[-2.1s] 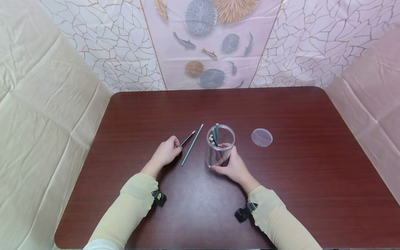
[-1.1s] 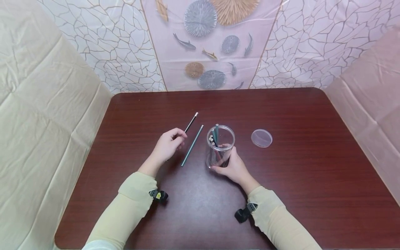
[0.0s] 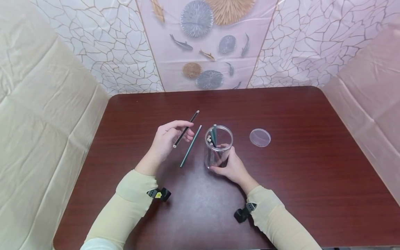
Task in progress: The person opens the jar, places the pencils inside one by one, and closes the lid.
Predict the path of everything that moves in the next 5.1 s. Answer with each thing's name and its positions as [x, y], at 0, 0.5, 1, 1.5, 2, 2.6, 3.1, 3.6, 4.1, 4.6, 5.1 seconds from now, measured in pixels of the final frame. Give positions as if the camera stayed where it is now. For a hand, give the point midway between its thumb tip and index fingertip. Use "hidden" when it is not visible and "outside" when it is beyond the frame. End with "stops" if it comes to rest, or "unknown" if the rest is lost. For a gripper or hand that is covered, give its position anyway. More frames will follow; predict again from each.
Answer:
black pencil: [186, 129] [175, 119] [173, 117] [178, 120] [186, 123] [194, 127] [200, 130] [203, 131] hidden hidden hidden
left hand: [190, 128] [186, 118] [180, 115] [187, 119] [196, 123] [203, 127] [208, 131] [210, 132] [210, 133] [204, 131] [198, 135]

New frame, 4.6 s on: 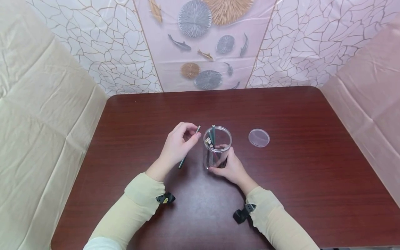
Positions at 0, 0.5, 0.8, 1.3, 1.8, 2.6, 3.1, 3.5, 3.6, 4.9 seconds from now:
green pencil: [189, 147] [189, 147] [189, 147] [189, 147] [189, 147] [188, 147] [189, 146] [189, 147] [189, 147] [186, 132]
left hand: [202, 132] [197, 135] [193, 139] [190, 146] [190, 149] [191, 151] [190, 153] [189, 152] [189, 152] [184, 136]

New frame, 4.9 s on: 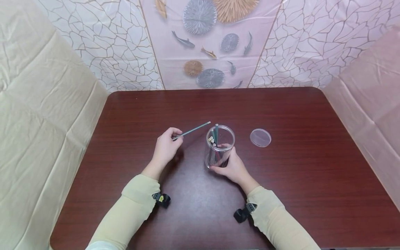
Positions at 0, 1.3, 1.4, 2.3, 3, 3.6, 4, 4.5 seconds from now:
green pencil: [191, 131] [190, 114] [190, 115] [192, 128] [200, 133] [209, 135] [214, 142] hidden
left hand: [186, 135] [179, 117] [178, 116] [179, 116] [192, 122] [207, 127] [213, 133] [211, 133]

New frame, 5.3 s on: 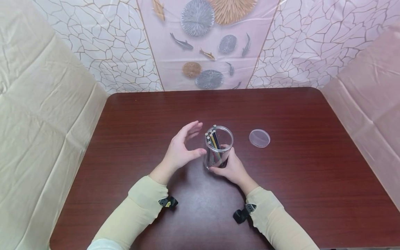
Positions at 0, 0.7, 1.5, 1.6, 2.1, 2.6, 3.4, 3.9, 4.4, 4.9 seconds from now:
left hand: [207, 136] [213, 143] [221, 147] stops
right hand: [220, 156] [220, 156] [221, 157] [220, 157] [221, 157] [221, 157] [229, 154] [244, 147] [260, 138] [260, 135]

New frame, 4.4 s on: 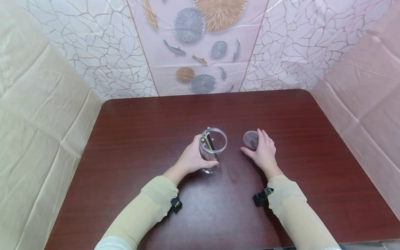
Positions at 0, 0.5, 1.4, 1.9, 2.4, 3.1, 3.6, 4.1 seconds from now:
clear round plastic lid: [253, 140] [252, 139] [252, 140] [249, 136] [243, 131] [236, 127] [232, 123] [221, 128]
right hand: [253, 139] [253, 136] [252, 136] [249, 132] [243, 127] [237, 121] [234, 118] [224, 123]

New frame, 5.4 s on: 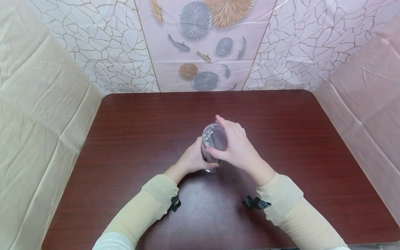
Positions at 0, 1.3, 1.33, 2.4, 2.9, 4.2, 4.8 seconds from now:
clear round plastic lid: [216, 138] [217, 141] [217, 141] [217, 149] [219, 148] [214, 140] [214, 138]
right hand: [216, 133] [216, 139] [216, 140] [216, 150] [217, 152] [207, 139] [225, 131]

